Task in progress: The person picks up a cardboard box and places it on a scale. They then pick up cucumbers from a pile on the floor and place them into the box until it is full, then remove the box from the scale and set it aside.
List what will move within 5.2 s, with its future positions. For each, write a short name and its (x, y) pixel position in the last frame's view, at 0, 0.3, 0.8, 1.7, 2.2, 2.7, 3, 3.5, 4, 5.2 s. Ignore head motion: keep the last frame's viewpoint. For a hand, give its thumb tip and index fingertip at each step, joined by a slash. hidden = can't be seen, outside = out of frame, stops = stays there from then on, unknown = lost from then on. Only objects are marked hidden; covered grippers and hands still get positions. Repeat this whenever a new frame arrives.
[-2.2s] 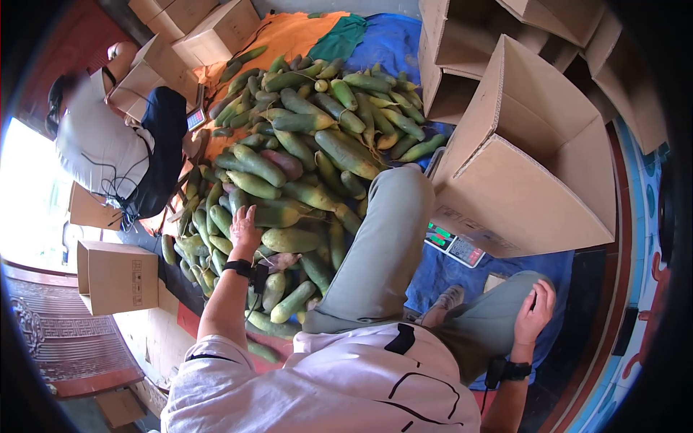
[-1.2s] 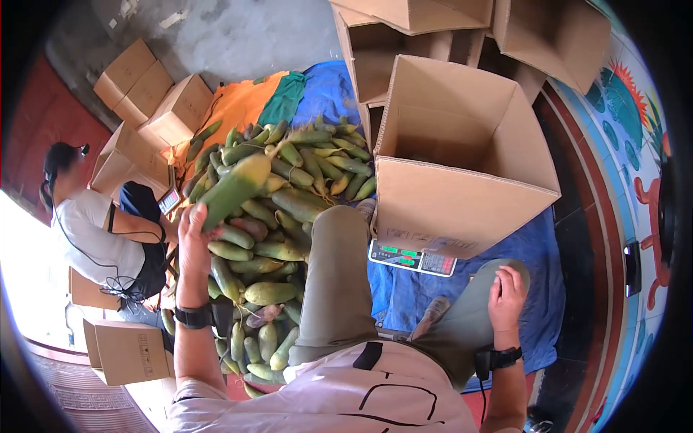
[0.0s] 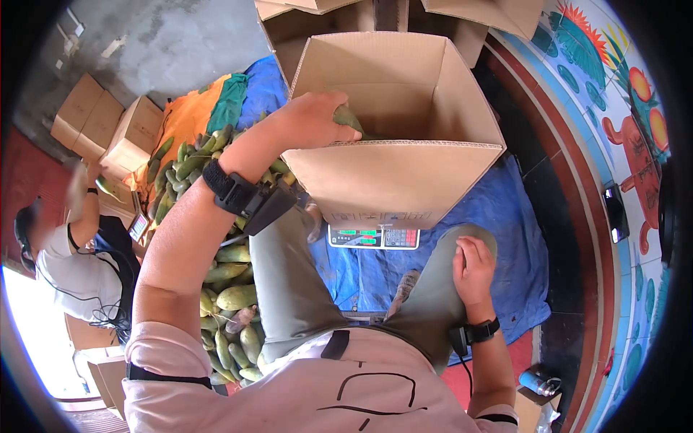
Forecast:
left hand: (356, 134)/(339, 106) (355, 128)/(345, 115) (268, 123)/(268, 127) (226, 288)/(226, 288) (220, 318)/(220, 319) (228, 333)/(224, 330) (216, 331)/(207, 328) (214, 313)/(207, 313) (206, 292)/(195, 286) (200, 270)/(189, 268)

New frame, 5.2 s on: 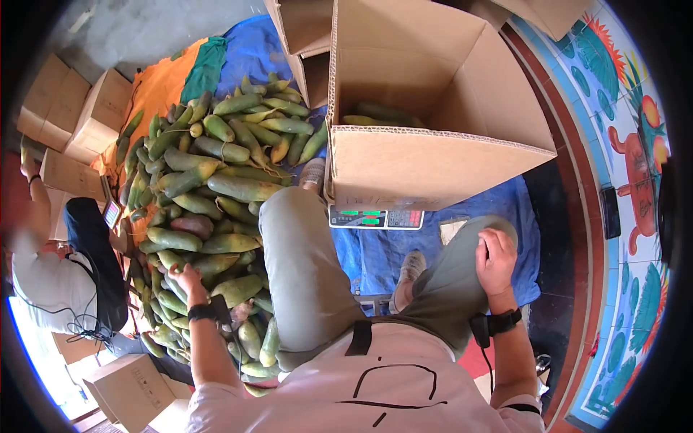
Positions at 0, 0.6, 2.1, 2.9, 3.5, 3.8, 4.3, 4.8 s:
open cardboard box: (428, 108) (428, 108) (427, 104) (425, 97) (413, 103) (407, 94) (431, 102) (566, 197)
green cucumber with yellow tip: (173, 263) (214, 233) hidden hidden hidden hidden hidden hidden
left hand: (186, 265)/(173, 264) (159, 315)/(169, 256) (313, 224)/(316, 204) (300, 61)/(302, 71) (339, 56)/(309, 77) (329, 66)/(308, 84) (340, 57)/(329, 67) (546, 121)/(528, 115)
right hand: (484, 241)/(483, 235) (463, 280)/(480, 265) (538, 106)/(537, 97) (529, 86)/(523, 86) (505, 93)/(508, 96) (507, 96)/(507, 102) (530, 115)/(525, 116) (605, 253)/(603, 254)

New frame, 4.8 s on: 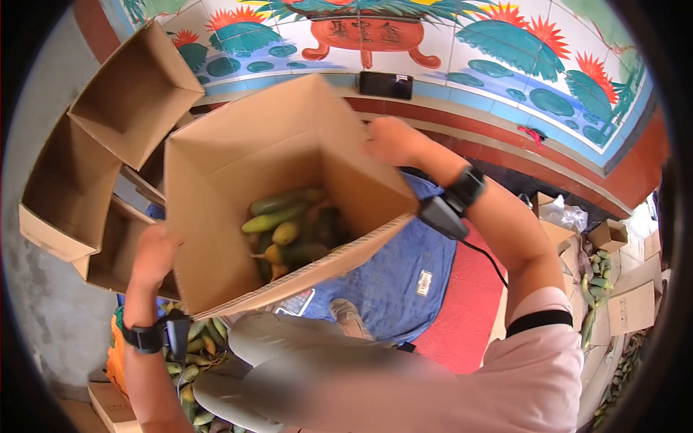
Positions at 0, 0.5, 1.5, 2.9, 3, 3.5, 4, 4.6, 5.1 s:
open cardboard box: (281, 195) (442, 240) (455, 238) (454, 244) (461, 243) (478, 255) (534, 285) (540, 277) hidden
left hand: (180, 236)/(179, 244) (375, 269)/(367, 274) (211, 367)/(197, 359) (209, 364)/(201, 361) (209, 363)/(201, 361) (209, 358)/(201, 356) (210, 352)/(204, 348) (215, 363)/(203, 357) (209, 373)/(200, 370)
right hand: (364, 151)/(374, 147) (514, 232)/(519, 233) (300, 159)/(299, 165) (391, 245)/(393, 240) (396, 246)/(399, 240) (422, 246)/(425, 241) (487, 283)/(491, 274) (496, 276)/(501, 270) (315, 209)/(321, 204)

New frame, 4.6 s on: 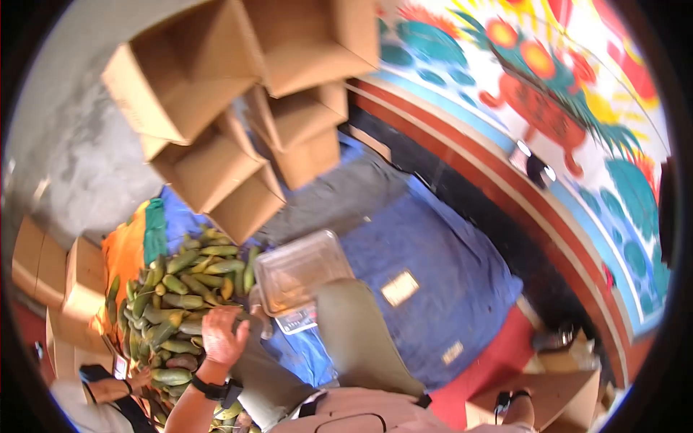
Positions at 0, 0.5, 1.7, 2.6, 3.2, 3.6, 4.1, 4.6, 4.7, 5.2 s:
open cardboard box: (184, 70) (184, 70) (172, 82) (229, 173) (294, 207) (289, 213) (285, 207) (289, 205) (288, 207) (282, 210)
left hand: (247, 325)/(238, 312) (236, 331)/(226, 322) (217, 339)/(207, 331) (188, 338)/(163, 327) (284, 336)/(258, 298) (298, 314)/(265, 273) (272, 296)/(243, 264) (252, 294)/(228, 267) (251, 295)/(226, 267) (251, 298)/(228, 280)
right hand: (508, 380)/(515, 377) (425, 239)/(430, 237) (136, 139)/(142, 136) (322, 129)/(307, 79) (307, 194)/(301, 186) (265, 199)/(264, 194) (211, 226)/(223, 221) (281, 248)/(280, 224) (285, 247)/(282, 228) (269, 254)/(269, 244)

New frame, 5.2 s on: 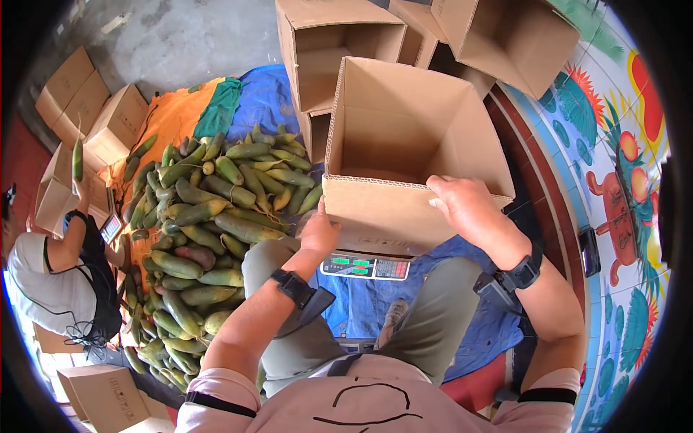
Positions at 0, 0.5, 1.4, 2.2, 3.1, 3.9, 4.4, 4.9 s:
long green cucumber: hidden hidden hidden hidden hidden (185, 253) (378, 335) (405, 321)
left hand: (336, 227)/(319, 196) (332, 232)/(316, 207) (219, 291)/(211, 285) (243, 301)/(234, 298) (195, 262)/(196, 270) (180, 287)/(193, 279) (307, 382)/(342, 348) (341, 349)/(365, 332)
right hand: (433, 203)/(440, 194) (424, 219)/(433, 210) (455, 230)/(454, 202) (455, 268)/(453, 258) (458, 270)/(456, 259) (455, 274)/(452, 265) (433, 330)/(443, 308) (451, 328)/(475, 287)

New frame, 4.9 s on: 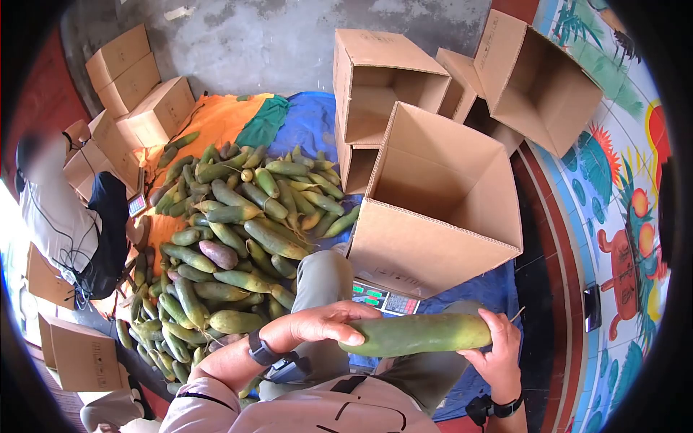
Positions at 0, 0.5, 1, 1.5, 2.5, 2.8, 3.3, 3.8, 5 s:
open cardboard box: (435, 200) (435, 200) (435, 200) (435, 200) (410, 195) (406, 198) (416, 200) (414, 198) (425, 201)
long green cucumber: (417, 334) (418, 319) (445, 311) (543, 228) hidden hidden hidden hidden hidden
plump yellow-green cucumber: (236, 322) (236, 322) (236, 322) (236, 322) (236, 322) (236, 322) (236, 322) (236, 322) (240, 216)
left hand: (361, 345)/(379, 340) (361, 318)/(380, 317) (379, 288)/(391, 312) (382, 233)/(376, 190) (384, 247)/(380, 199) (380, 249)/(376, 204) (326, 250)/(315, 214) (266, 291)/(262, 277) (222, 213)/(218, 201)
right hand: (455, 351)/(481, 314) (476, 339)/(492, 325) (512, 333)/(525, 329) (627, 207)/(621, 207) (460, 238)/(461, 245) (466, 230)/(464, 234) (469, 265)/(470, 235) (487, 265)/(494, 239) (464, 317)/(469, 298)

